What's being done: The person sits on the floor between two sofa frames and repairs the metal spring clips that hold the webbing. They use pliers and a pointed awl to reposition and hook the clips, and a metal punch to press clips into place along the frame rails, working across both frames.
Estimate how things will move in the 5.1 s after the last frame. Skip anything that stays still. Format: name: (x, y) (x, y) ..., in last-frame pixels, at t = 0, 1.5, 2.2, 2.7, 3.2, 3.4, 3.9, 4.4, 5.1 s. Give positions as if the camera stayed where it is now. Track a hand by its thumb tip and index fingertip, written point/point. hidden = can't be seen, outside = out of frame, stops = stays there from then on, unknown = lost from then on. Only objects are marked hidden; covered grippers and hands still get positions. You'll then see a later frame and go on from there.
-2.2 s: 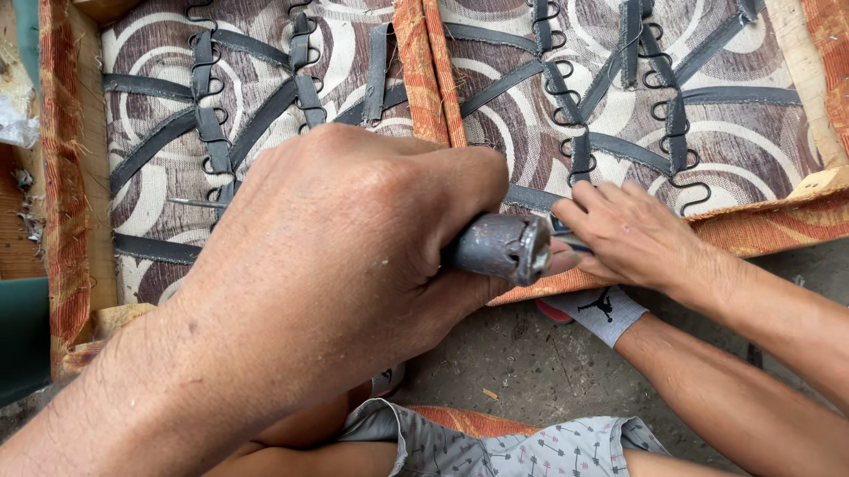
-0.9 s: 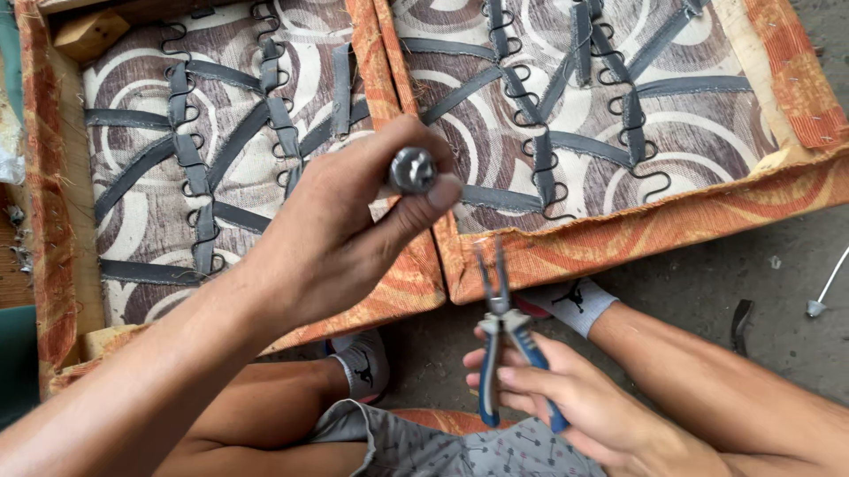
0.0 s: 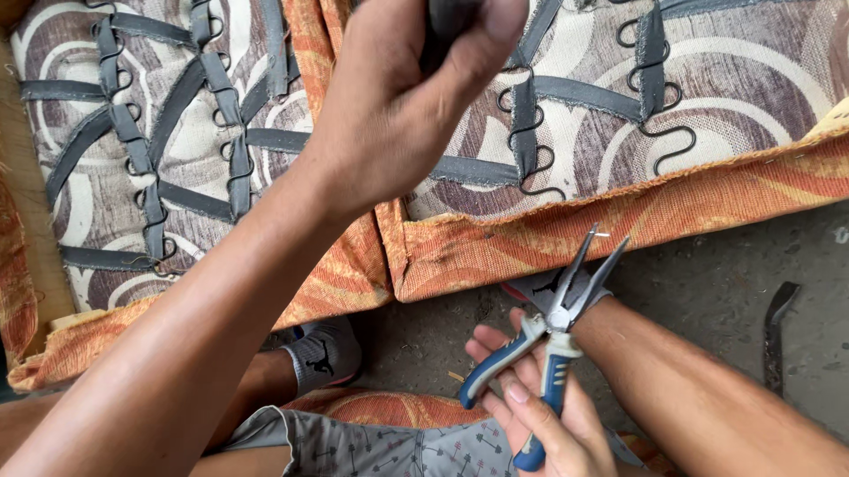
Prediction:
awl with dark metal handle: (446, 27) (537, 45) (535, 41) (533, 42) (536, 169) (521, 212) (519, 196) (520, 193) (478, 243)
blue-handled needle-nose pliers: (553, 334) (566, 321) (577, 327) (573, 326) (676, 283) (827, 329) (629, 250) (826, 322) (604, 303)
left hand: (515, 21)/(484, 47) (575, 54)/(544, 34) (564, 59)/(557, 3) (570, 55)/(558, 2) (552, 152)/(542, 164) (549, 210)/(548, 195) (543, 194)/(540, 185) (538, 198)/(537, 186) (506, 272)/(501, 246)
right hand: (517, 389)/(520, 319) (536, 367)/(534, 315) (544, 371)/(546, 321) (542, 368)/(546, 321) (625, 365)/(660, 271) (680, 334)/outside (569, 303)/(662, 227) (674, 326)/(843, 332) (554, 358)/(639, 292)

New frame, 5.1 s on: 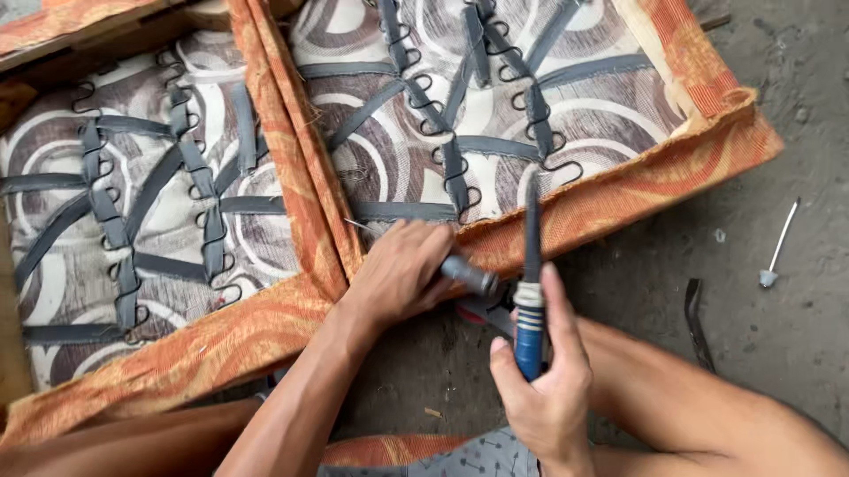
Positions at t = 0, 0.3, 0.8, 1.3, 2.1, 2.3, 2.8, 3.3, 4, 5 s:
awl with dark metal handle: (427, 258) (361, 332) (418, 251) (295, 303) (279, 187) (352, 171) (425, 183) (424, 201) (311, 261) (341, 165)
blue-handled needle-nose pliers: (529, 289) (535, 288) (565, 359) (497, 323) (490, 277) (492, 257) (534, 260) (485, 237) (514, 278) (520, 267)
left hand: (454, 279)/(446, 257) (399, 332)/(377, 338) (456, 224)/(433, 248) (321, 250)/(330, 253) (321, 155)/(328, 181) (385, 134)/(362, 175) (456, 164)/(455, 165) (457, 182)/(439, 193) (336, 219)/(339, 239) (375, 136)/(363, 169)
right hand: (501, 344)/(551, 274) (493, 344)/(554, 272) (498, 372)/(585, 324) (464, 361)/(520, 300) (458, 326)/(511, 263) (460, 309)/(514, 249) (488, 297)/(558, 254) (535, 286)/(628, 261) (471, 322)/(532, 261) (485, 311)/(540, 253)

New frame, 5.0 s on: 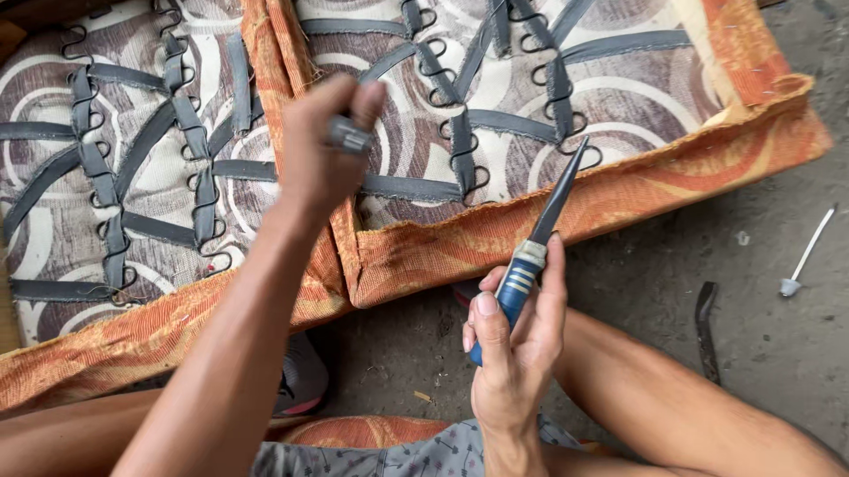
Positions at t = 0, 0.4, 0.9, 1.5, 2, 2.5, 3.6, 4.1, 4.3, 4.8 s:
awl with dark metal handle: (340, 130) (416, 161) (417, 134) (406, 112) (379, 134) (213, 163) (403, 140) (403, 133) (406, 114) (404, 111)
blue-handled needle-nose pliers: (529, 257) (527, 239) (619, 176) (536, 126) (453, 137) (518, 157) (547, 130) (554, 133) (670, 182) (491, 137)
left hand: (379, 99)/(365, 136) (463, 143)/(431, 165) (460, 107)/(431, 138) (443, 80)/(422, 115) (403, 118)/(384, 135) (188, 128)/(224, 151) (449, 121)/(419, 139) (446, 108)/(415, 137) (447, 83)/(422, 118) (451, 86)/(425, 116)
right hand: (486, 303)/(553, 243) (486, 282)/(548, 232) (544, 212)/(650, 188) (492, 172)/(567, 98) (424, 198)/(476, 116) (467, 219)/(550, 138) (504, 165)/(576, 119) (519, 164)/(600, 117) (582, 167)/(714, 179) (472, 157)/(540, 121)

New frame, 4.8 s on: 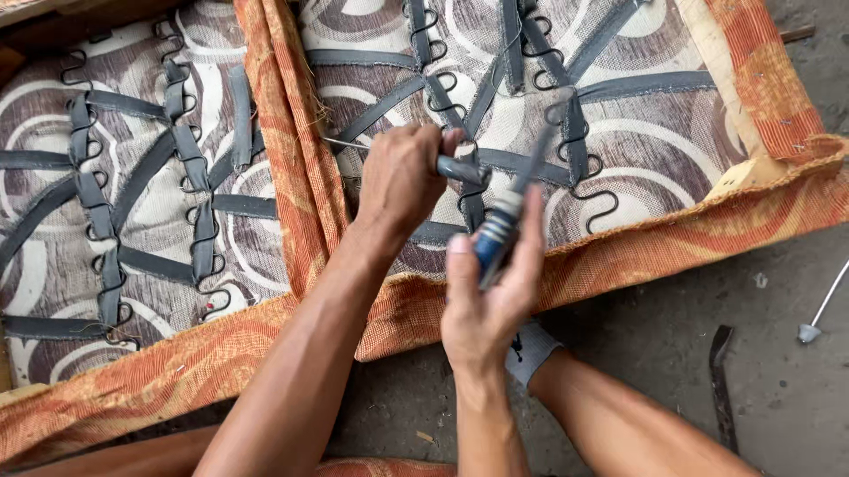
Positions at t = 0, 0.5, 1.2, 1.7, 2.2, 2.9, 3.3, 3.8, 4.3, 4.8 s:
awl with dark metal handle: (414, 159) (425, 160) (420, 148) (419, 144) (239, 169) (271, 151) (114, 231) (281, 111) (401, 166) (398, 143)
blue-handled needle-nose pliers: (509, 205) (575, 199) (501, 178) (694, 214) (566, 200) (643, 249) (619, 235) (532, 214) (543, 206) (542, 196)
left hand: (464, 135)/(436, 163) (472, 133)/(442, 164) (465, 118)/(437, 151) (452, 121)/(432, 153) (265, 135)/(285, 168) (308, 115)/(321, 146) (45, 182)/(105, 203) (305, 119)/(309, 121) (459, 181)/(430, 182) (456, 142)/(422, 163)
right hand: (488, 227)/(562, 190) (520, 234)/(603, 194) (551, 195)/(638, 157) (604, 230)/(707, 219) (512, 268)/(593, 199) (570, 302)/(678, 225) (560, 274)/(661, 208) (490, 254)/(527, 201) (522, 251)/(525, 207) (520, 239)/(526, 198)

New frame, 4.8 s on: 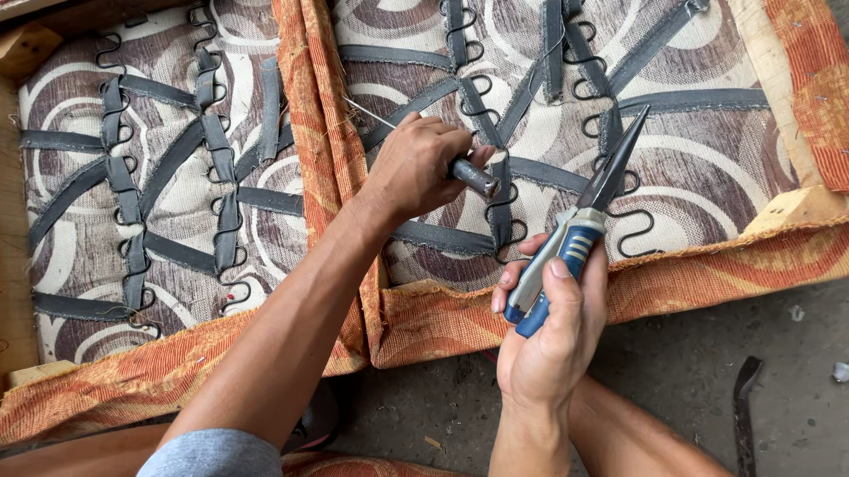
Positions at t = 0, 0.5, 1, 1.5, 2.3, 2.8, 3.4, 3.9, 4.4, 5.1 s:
awl with dark metal handle: (431, 151) (438, 133) (443, 114) (436, 105) (183, 114) (425, 135) (429, 119) (432, 115) (437, 101) (438, 91)
blue-handled needle-nose pliers: (582, 223) (571, 210) (586, 154) (512, 138) (503, 166) (549, 158) (551, 151) (567, 148) (638, 160) (696, 152)
left hand: (491, 154)/(453, 172) (492, 124)/(460, 148) (475, 111)/(474, 123) (475, 108)/(473, 109) (163, 74)/(200, 108) (483, 128)/(444, 146) (489, 104)/(452, 127) (484, 95)/(456, 119) (490, 84)/(463, 106) (497, 72)/(467, 96)
right hand: (557, 267)/(564, 222) (546, 254)/(560, 207) (528, 185)/(617, 126) (483, 192)/(555, 84) (457, 208)/(533, 133) (493, 191)/(575, 137) (497, 180)/(577, 128) (514, 177)/(592, 126) (561, 184)/(674, 160) (615, 170)/(740, 155)

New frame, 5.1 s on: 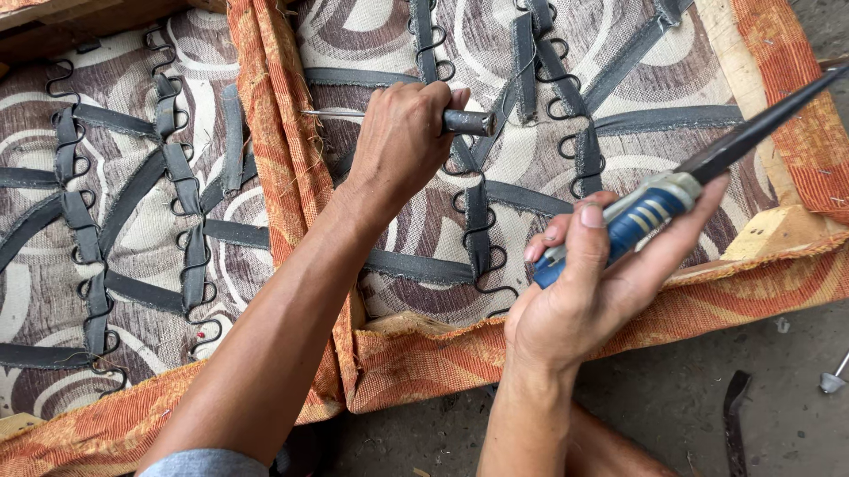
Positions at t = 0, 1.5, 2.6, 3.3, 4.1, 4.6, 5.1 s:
awl with dark metal handle: (409, 119) (182, 150) (403, 108) (395, 105) (272, 171) (383, 113) (380, 103)
blue-handled needle-nose pliers: (674, 192) (509, 194) (585, 162) (625, 175) (549, 166) (548, 154) (532, 151)
left hand: (468, 98)/(439, 123) (195, 101)/(209, 148) (455, 79)/(420, 112) (434, 84)/(416, 117) (296, 117)/(280, 157) (438, 97)/(401, 126) (430, 81)/(397, 110)
right hand: (591, 212)/(719, 194) (442, 246)/(547, 164) (533, 195)/(622, 145) (484, 177)/(577, 97) (494, 207)/(541, 148) (519, 191)/(560, 139) (507, 187)/(548, 141)

